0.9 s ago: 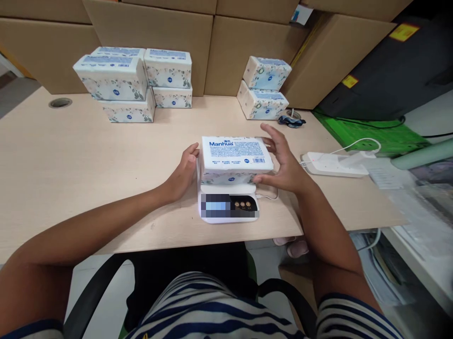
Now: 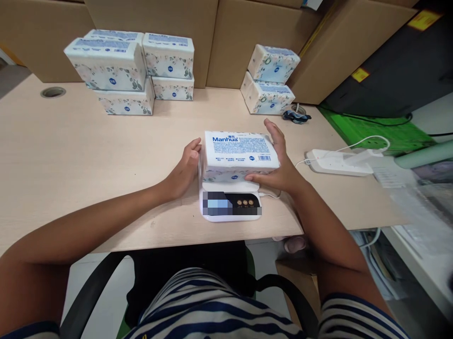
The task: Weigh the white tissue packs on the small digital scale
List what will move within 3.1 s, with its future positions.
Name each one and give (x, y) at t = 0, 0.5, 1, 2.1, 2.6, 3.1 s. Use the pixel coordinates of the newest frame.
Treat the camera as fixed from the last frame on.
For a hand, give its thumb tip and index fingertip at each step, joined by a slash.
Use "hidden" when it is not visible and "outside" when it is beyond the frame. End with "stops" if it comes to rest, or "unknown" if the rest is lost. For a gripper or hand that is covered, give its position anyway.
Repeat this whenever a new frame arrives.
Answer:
white Manhua tissue pack: (240, 156) (239, 156) (254, 140) (274, 79) (279, 84) (279, 84)
left hand: (193, 149)/(206, 137) (198, 153)/(211, 137) (199, 151)/(204, 139) (199, 154)/(206, 146) (200, 156)/(206, 146) (202, 158)/(206, 148)
right hand: (244, 187)/(261, 120) (242, 184)/(256, 122) (258, 160)/(278, 108) (265, 97)/(301, 67) (194, 56)/(200, 72) unknown

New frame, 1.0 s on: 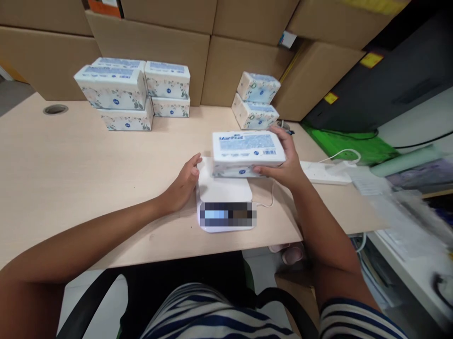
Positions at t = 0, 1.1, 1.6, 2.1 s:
white Manhua tissue pack: (247, 153) (262, 100) (266, 104) (266, 104)
right hand: (252, 173)/(266, 127) (255, 116)/(283, 92) (191, 81)/(197, 93) unknown

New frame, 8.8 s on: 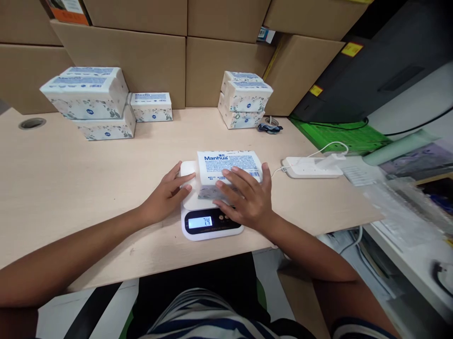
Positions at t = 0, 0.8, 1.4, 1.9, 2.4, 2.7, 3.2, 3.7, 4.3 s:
white Manhua tissue pack: (228, 173) (238, 138) (245, 133) (248, 129) (252, 133) stops
white Manhua tissue pack: (151, 106) (151, 106) (151, 106) (151, 106) (151, 106) (151, 106) (151, 106) (151, 106) (153, 116)
left hand: (192, 186)/(198, 177) (193, 187)/(199, 180) (191, 187)/(196, 180) (198, 188)/(200, 180) (199, 189)/(201, 179) (197, 190)/(200, 180) (198, 192)/(201, 181) (198, 193)/(202, 181) (203, 199)/(204, 186)
right hand: (216, 198)/(212, 183) (247, 161)/(248, 151) (241, 140)/(250, 125) (252, 138)/(249, 121) (238, 114)/(248, 109) (220, 111)/(241, 97) (226, 113)/(251, 96) (185, 122)/(186, 112) (148, 132)/(148, 109)

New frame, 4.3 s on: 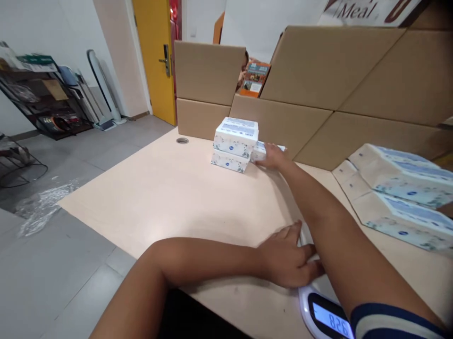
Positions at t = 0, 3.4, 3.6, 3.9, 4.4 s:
white Manhua tissue pack: (266, 153) (379, 258) (385, 263) (388, 265) (387, 258)
right hand: (253, 163)/(261, 146) outside outside/(429, 251) outside/(421, 253) outside/(427, 257)

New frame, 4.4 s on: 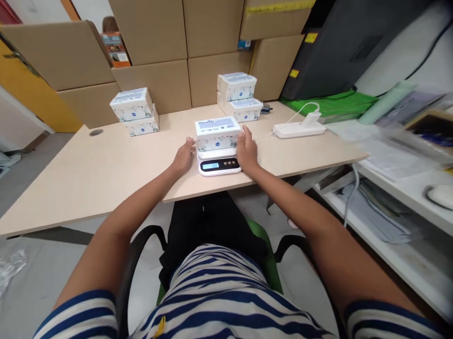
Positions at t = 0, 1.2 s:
white Manhua tissue pack: (217, 134) (233, 99)
left hand: (187, 135)/(198, 140) (213, 157)/(197, 98)
right hand: (240, 131)/(238, 126) (259, 111)/(252, 100)

